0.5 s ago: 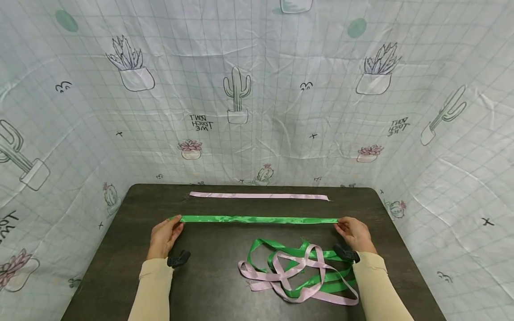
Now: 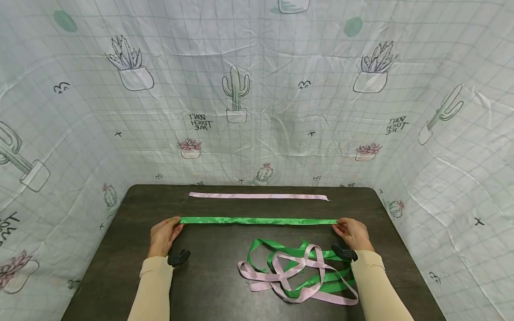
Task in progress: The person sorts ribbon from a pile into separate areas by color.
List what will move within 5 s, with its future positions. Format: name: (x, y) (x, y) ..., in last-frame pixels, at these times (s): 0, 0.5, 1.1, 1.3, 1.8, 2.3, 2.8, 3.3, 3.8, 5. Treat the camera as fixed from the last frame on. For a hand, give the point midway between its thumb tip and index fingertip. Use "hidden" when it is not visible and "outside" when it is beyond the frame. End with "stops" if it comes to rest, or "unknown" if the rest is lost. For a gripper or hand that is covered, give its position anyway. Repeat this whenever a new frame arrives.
left hand: (190, 216) (189, 217) (189, 214) (189, 214) (188, 212) (178, 215) (188, 219) (207, 227) (216, 233) (224, 239)
right hand: (346, 218) (347, 220) (346, 218) (347, 218) (352, 215) (361, 219) (365, 224) (356, 230) (341, 239) (315, 269)

